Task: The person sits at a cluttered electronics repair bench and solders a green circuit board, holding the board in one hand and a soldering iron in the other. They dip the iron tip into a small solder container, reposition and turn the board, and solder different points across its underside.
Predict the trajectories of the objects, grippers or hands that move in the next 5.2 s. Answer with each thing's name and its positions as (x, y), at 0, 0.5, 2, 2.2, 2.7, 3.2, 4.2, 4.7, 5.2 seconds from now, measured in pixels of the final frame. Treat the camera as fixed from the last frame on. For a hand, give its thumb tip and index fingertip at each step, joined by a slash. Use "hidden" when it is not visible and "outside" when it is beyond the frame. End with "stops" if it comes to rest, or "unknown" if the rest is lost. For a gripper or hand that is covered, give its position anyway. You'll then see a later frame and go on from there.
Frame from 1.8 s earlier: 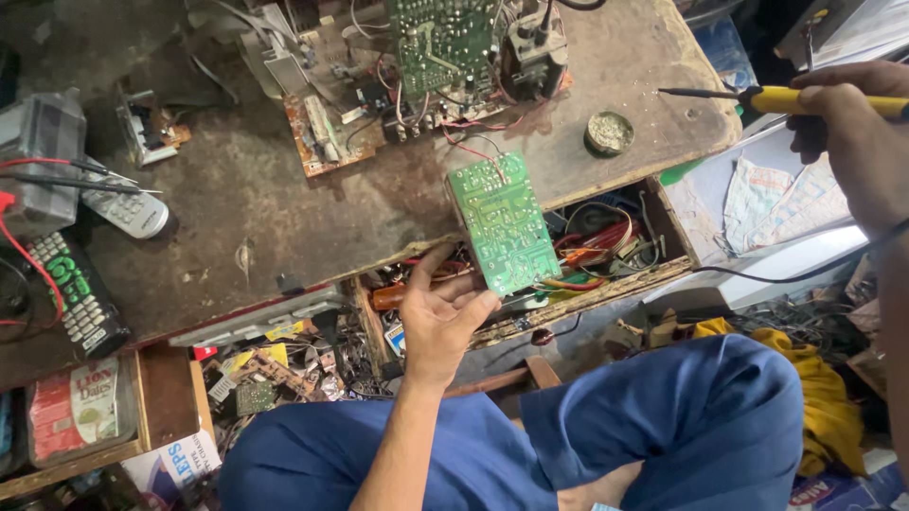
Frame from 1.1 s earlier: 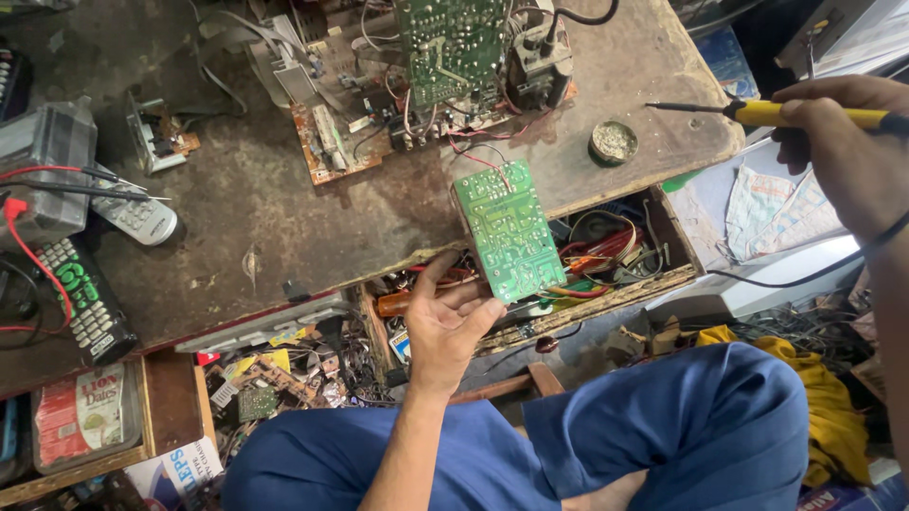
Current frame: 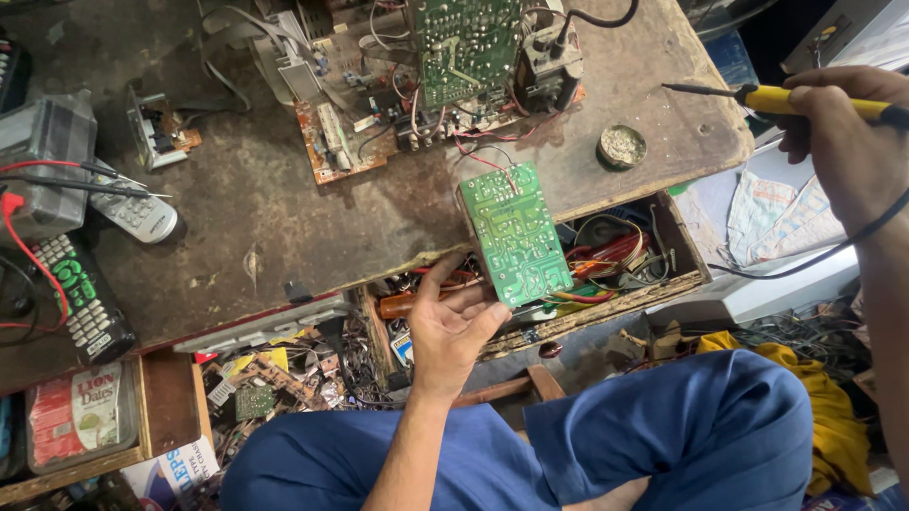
yellow-handled soldering iron: (768, 99) (756, 110) (664, 347) (663, 344) (668, 343) (673, 357) (643, 386) (658, 368) (661, 348)
left hand: (499, 309)/(465, 252) (501, 308)/(465, 251) (507, 297)/(470, 245) (509, 296)/(470, 244) (510, 296)/(472, 245) (514, 297)/(473, 242) (516, 300)/(476, 243) (513, 298)/(474, 244) (505, 294)/(471, 244)
right hand: (806, 84)/(793, 79) (795, 97)/(778, 91) (716, 363)/(688, 345) (712, 351)/(680, 339) (723, 356)/(691, 341) (727, 383)/(701, 362) (676, 414)/(675, 387) (711, 398)/(689, 373) (712, 357)/(680, 340)

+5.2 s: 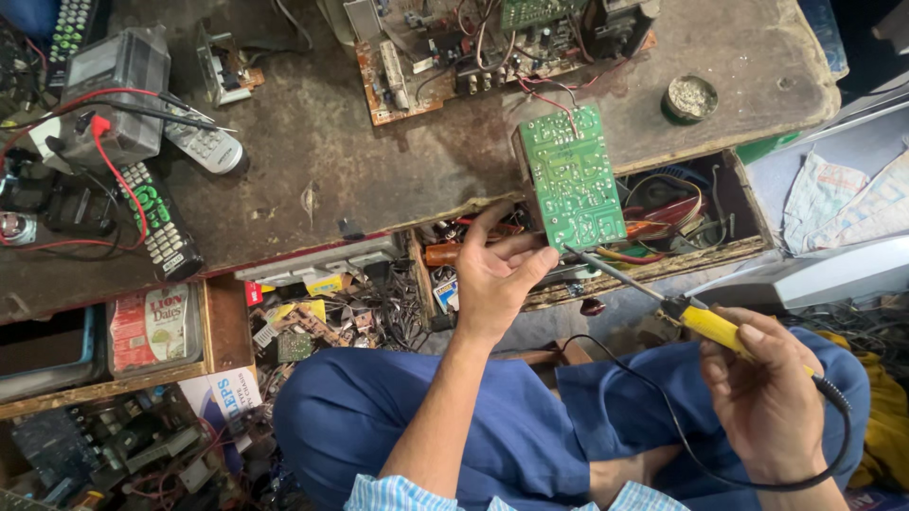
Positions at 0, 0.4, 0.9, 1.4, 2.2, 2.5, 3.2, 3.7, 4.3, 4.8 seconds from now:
yellow-handled soldering iron: (702, 321) (716, 321) (704, 320) (702, 322) (806, 150) (793, 243) (710, 316) (731, 235) (787, 201) (723, 317)
right hand: (757, 333)/(723, 314) (774, 333)/(737, 320) (759, 332)/(726, 319) (758, 334)/(724, 319) (857, 165)/(830, 148) (862, 265)/(821, 253) (770, 328)/(734, 311) (774, 212)/(734, 215) (839, 186)/(809, 183) (782, 338)/(753, 321)

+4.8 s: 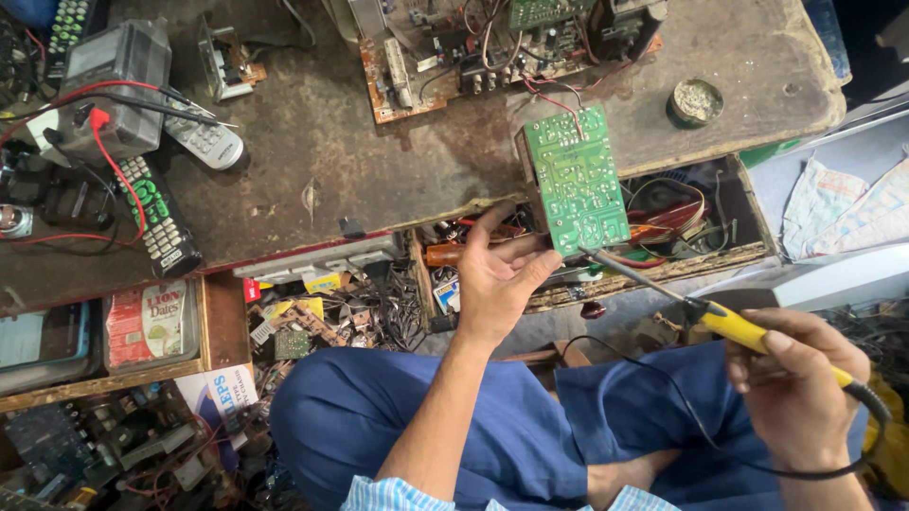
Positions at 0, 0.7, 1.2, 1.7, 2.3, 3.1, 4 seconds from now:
yellow-handled soldering iron: (723, 322) (702, 326) (709, 323) (701, 318) (706, 294) (702, 301) (674, 343)
right hand: (781, 344)/(753, 326) (756, 340)/(722, 324) (768, 343)/(735, 328) (753, 332)/(721, 316) (754, 292)/(717, 285) (751, 303)/(717, 293) (702, 374)/(709, 348)

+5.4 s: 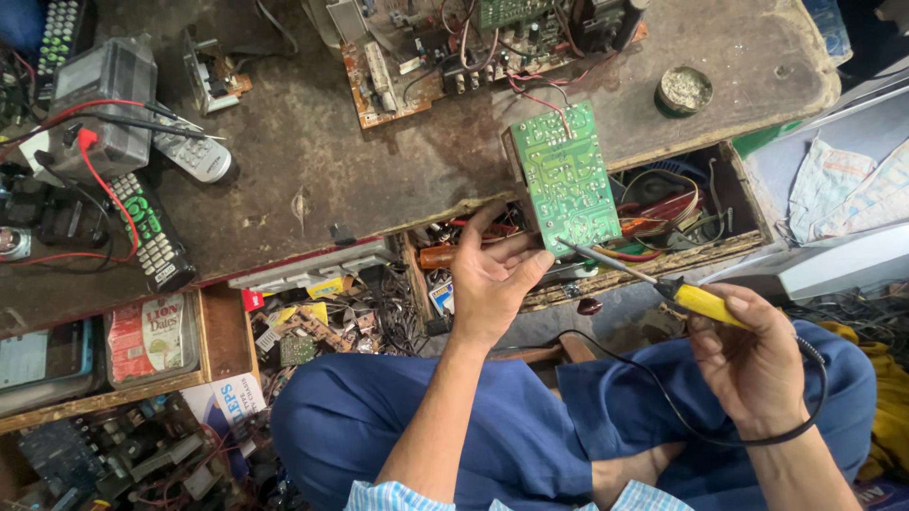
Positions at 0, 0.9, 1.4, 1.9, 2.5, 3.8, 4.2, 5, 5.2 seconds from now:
small green circuit board with red wires: (564, 180) (557, 177) (560, 179) (558, 181) (549, 176) (545, 149) (551, 146) (504, 196) (506, 196)
yellow-handled soldering iron: (695, 299) (779, 351) (743, 338) (737, 348) (797, 362) (809, 339) (812, 337) (765, 164) (793, 158)
left hand: (545, 257)/(508, 199) (540, 253)/(502, 197) (541, 254)/(502, 200) (537, 255)/(498, 202) (526, 243)/(508, 204) (519, 178)/(536, 192) (516, 166)/(534, 190) (481, 228)/(479, 190) (481, 227)/(481, 197)
right hand: (739, 298)/(705, 285) (830, 394)/(829, 361) (787, 372)/(778, 349) (772, 375)/(774, 351) (843, 402)/(830, 365) (849, 370)/(835, 331) (846, 381)/(846, 339) (772, 187)/(788, 159) (817, 189)/(826, 157)

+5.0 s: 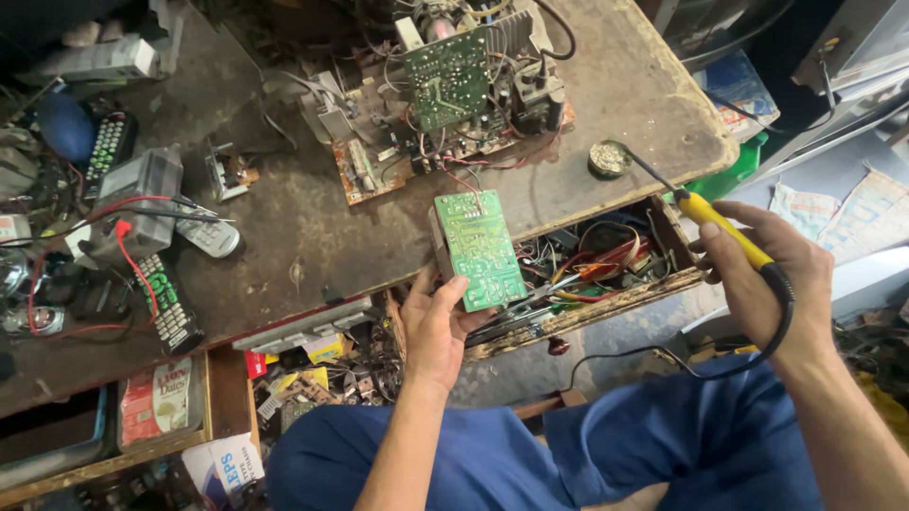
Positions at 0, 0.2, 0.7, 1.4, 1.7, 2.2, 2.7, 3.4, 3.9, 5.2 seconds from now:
small green circuit board with red wires: (479, 251) (481, 251) (491, 248) (542, 289) (554, 314) (544, 323) (541, 328) (554, 321) (537, 285) (520, 256)
yellow-handled soldering iron: (697, 209) (719, 202) (755, 266) (713, 354) (681, 348) (615, 371) (600, 365) (653, 355) (664, 270) (641, 251)
left hand: (459, 280)/(457, 247) (459, 279)/(460, 253) (472, 279)/(480, 264) (510, 314)/(517, 285) (530, 334)/(528, 304) (527, 340)/(504, 315) (520, 333)/(506, 302) (510, 320)/(516, 303) (488, 284)/(490, 273) (517, 308)/(495, 263)
right hand: (705, 228)/(717, 203) (742, 227)/(748, 200) (792, 331)/(800, 296) (716, 393)/(718, 352) (674, 375)/(670, 359) (570, 383)/(581, 375) (554, 386)/(576, 378) (597, 370)/(622, 362) (609, 298)/(637, 285) (587, 280)/(603, 270)

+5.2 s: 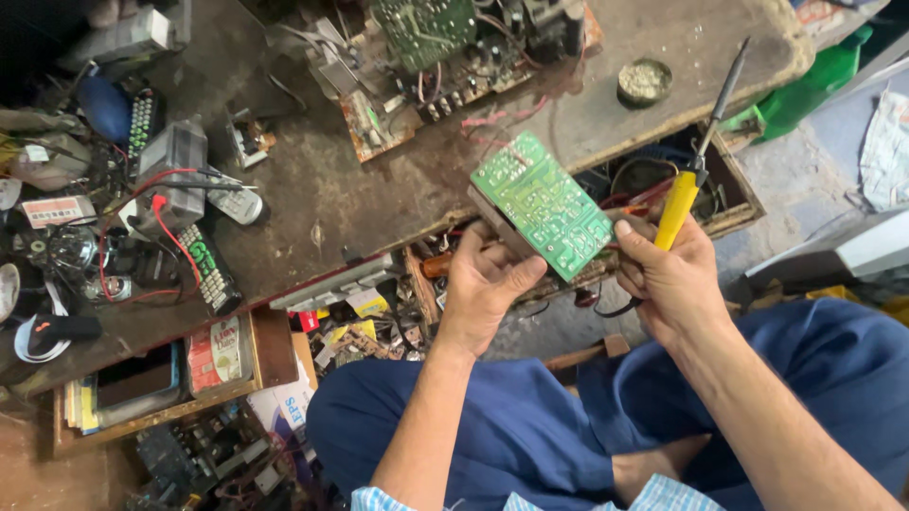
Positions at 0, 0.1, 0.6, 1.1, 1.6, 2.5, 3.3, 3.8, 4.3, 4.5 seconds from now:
small green circuit board with red wires: (544, 206) (540, 204) (528, 212) (510, 202) (507, 198) (511, 197) stops
yellow-handled soldering iron: (683, 192) (680, 186) (663, 160) (788, 136) (806, 124) (798, 96) (740, 273) (676, 320) (666, 315) (664, 318)
left hand: (540, 262)/(518, 215) (539, 258)/(525, 216) (542, 252)/(529, 210) (541, 240)/(507, 209) (537, 234)/(506, 208) stops
right hand: (620, 227)/(638, 216) (619, 222)/(636, 209) (609, 207)/(632, 190) (797, 170)/(821, 122) (819, 156)/(851, 117) (813, 118)/(830, 83) (763, 304)/(776, 269) (698, 349)/(701, 318) (687, 342)/(690, 311) (686, 342)/(685, 315)

